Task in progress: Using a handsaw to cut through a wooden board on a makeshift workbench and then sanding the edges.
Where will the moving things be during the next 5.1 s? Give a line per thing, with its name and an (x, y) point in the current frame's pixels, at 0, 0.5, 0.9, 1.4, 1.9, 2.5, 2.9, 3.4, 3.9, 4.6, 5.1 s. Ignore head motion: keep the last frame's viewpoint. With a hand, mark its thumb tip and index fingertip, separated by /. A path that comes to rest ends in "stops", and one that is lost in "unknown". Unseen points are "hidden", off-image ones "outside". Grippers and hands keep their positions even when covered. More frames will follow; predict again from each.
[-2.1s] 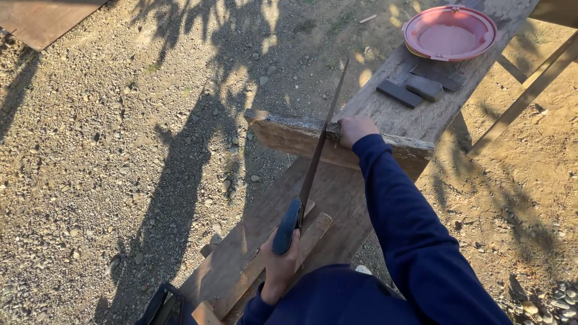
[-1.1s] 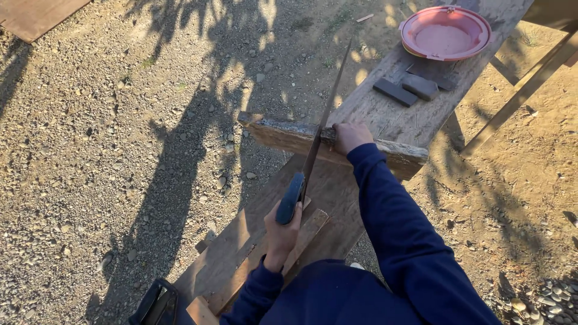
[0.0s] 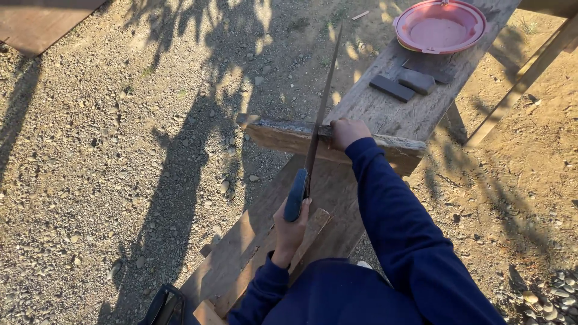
handsaw with blue-gray handle: (315, 136) (312, 148) (316, 157) (314, 146) (311, 178) (318, 133) (310, 179) (316, 142) (312, 160) (314, 154) (312, 177)
left hand: (307, 200)/(307, 198) (297, 209)/(295, 206) (306, 225)/(304, 224) (298, 205)/(295, 199) (299, 246)/(295, 238) (309, 198)/(307, 198) (298, 245)/(294, 237) (306, 205)/(305, 206) (295, 220)/(293, 218) (298, 213)/(295, 211) (299, 244)/(295, 239)
right hand: (332, 145)/(336, 130) (330, 150)/(335, 132) (333, 150)/(340, 132) (337, 139)/(339, 130) (344, 137)/(345, 131) (333, 151)/(336, 134) (338, 147)/(340, 135) (332, 152)/(336, 136) (335, 150)/(339, 135) (333, 152)/(342, 134) (336, 145)/(343, 133)

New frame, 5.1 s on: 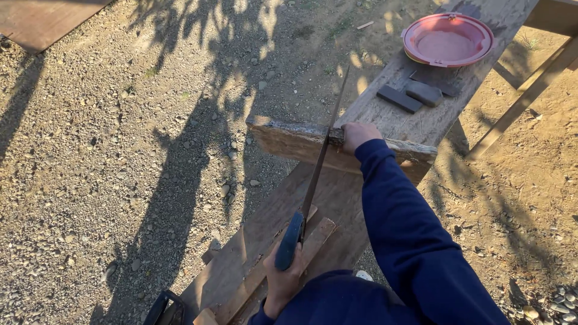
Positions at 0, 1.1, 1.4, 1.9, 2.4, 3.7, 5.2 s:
handsaw with blue-gray handle: (314, 179) (311, 189) (317, 158) (310, 191) (316, 164) (306, 198) (319, 143)
left hand: (300, 246)/(296, 240) (297, 253)/(293, 250) (304, 218)/(301, 215) (293, 254)/(289, 253) (305, 225)/(303, 223) (293, 273)/(290, 271) (307, 210)/(306, 206)

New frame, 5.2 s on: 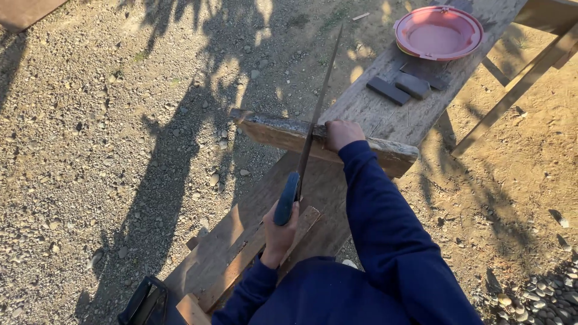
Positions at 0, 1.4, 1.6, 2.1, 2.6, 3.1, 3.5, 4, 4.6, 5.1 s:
handsaw with blue-gray handle: (310, 135) (307, 139) (313, 125) (301, 182) (314, 132) (300, 179) (309, 154) (298, 192) (311, 158) (311, 188)
weathered wooden board: (324, 141) (321, 144) (323, 146) (330, 140) (329, 142) (330, 136) (332, 141) (333, 136) (323, 169) (329, 188)
left hand: (297, 203)/(296, 198) (294, 197)/(291, 194) (302, 185)/(300, 186) (289, 254)/(288, 254) (304, 194)/(302, 196) (286, 252)/(284, 253) (296, 220)/(292, 217) (282, 272)/(278, 269) (296, 230)/(294, 230) (294, 263)/(290, 261)
right hand: (323, 147)/(329, 130) (326, 142)/(325, 134) (328, 148)/(328, 135) (337, 134)/(333, 123) (327, 150)/(333, 130) (332, 136)/(334, 121) (333, 139)/(335, 126) (331, 140)/(338, 118) (327, 178)/(329, 164) (326, 220)/(327, 187)

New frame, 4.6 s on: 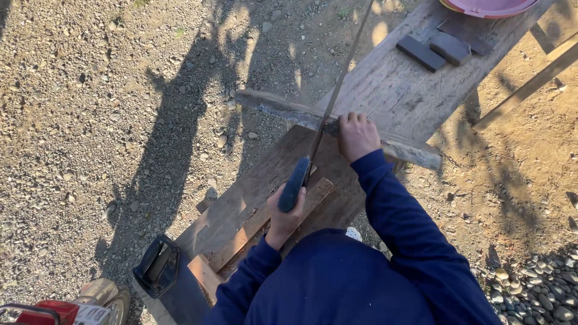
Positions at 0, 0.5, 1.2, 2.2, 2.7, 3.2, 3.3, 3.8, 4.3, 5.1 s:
handsaw with blue-gray handle: (327, 115) (323, 147) (297, 161) (299, 161) (295, 151) (275, 158) (274, 159) (280, 147) (287, 131) (297, 109)
weathered wooden board: (338, 127) (341, 147) (341, 147) (342, 148) (340, 147) (340, 134) (349, 127) (355, 110) (354, 105) (355, 93)
left hand: (304, 189)/(302, 189) (299, 221)/(295, 218) (290, 223)/(284, 220) (297, 226)/(291, 224) (286, 222)/(283, 223) (269, 224)/(263, 220) (268, 224)/(261, 220) (282, 213)/(276, 209) (289, 201)/(282, 191) (302, 179)/(297, 167)
right hand: (341, 137)/(345, 123) (334, 180)/(339, 147) (339, 177)/(339, 147) (339, 178)/(339, 148) (340, 177)/(338, 146) (343, 156)/(343, 124) (354, 145)/(352, 119) (370, 113)/(369, 91) (358, 99)/(366, 78) (360, 93)/(378, 59)

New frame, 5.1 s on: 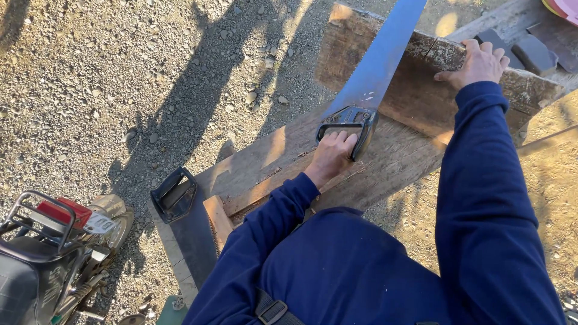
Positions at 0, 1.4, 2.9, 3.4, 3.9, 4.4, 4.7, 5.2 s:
handsaw with blue-gray handle: (372, 77) (315, 67) (309, 76) (310, 78) (307, 81) (373, 101) (399, 115) (392, 114)
weathered wooden board: (428, 78) (437, 78) (435, 82) (434, 83) (434, 80) (430, 85) stops
left hand: (355, 152)/(354, 138) (293, 113)/(297, 124) (280, 128)/(285, 136) (282, 128)/(285, 137) (273, 134)/(278, 142) (332, 178)/(331, 180) (357, 188)/(352, 184) (355, 189)/(352, 183)
right hand: (434, 78)/(466, 45) (439, 81)/(472, 44) (439, 84)/(470, 51) (437, 86)/(470, 52) (438, 86)/(471, 53) (436, 88)/(467, 56) (436, 87)/(465, 59) (434, 91)/(463, 62)

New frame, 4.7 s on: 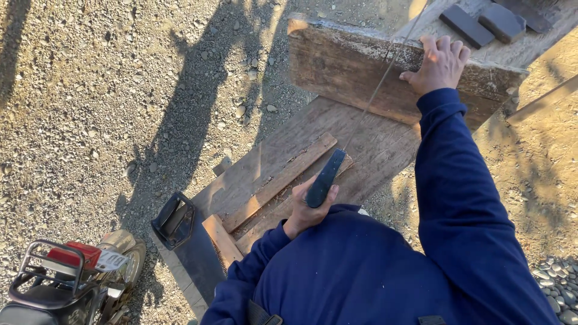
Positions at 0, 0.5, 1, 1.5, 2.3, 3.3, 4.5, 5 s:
handsaw with blue-gray handle: (366, 110) (359, 110) (356, 118) (359, 119) (340, 138) (352, 133) (349, 119) (345, 127)
weathered wooden board: (397, 76) (398, 79) (398, 81) (398, 78) (383, 90) (391, 92) (387, 83) (385, 88)
left hand: (337, 188)/(332, 185) (335, 190)/(332, 183) (333, 195)/(329, 190) (338, 203)/(333, 196) (304, 227)/(302, 223) (317, 218)/(315, 215) (314, 202)/(313, 199) (307, 209)/(305, 204)
right hand: (403, 76)/(424, 45) (401, 80)/(422, 48) (400, 80)/(421, 48) (397, 75)/(424, 40) (395, 96)/(413, 66) (484, 130)/(500, 88) (474, 129)/(487, 109) (463, 133)/(476, 118)

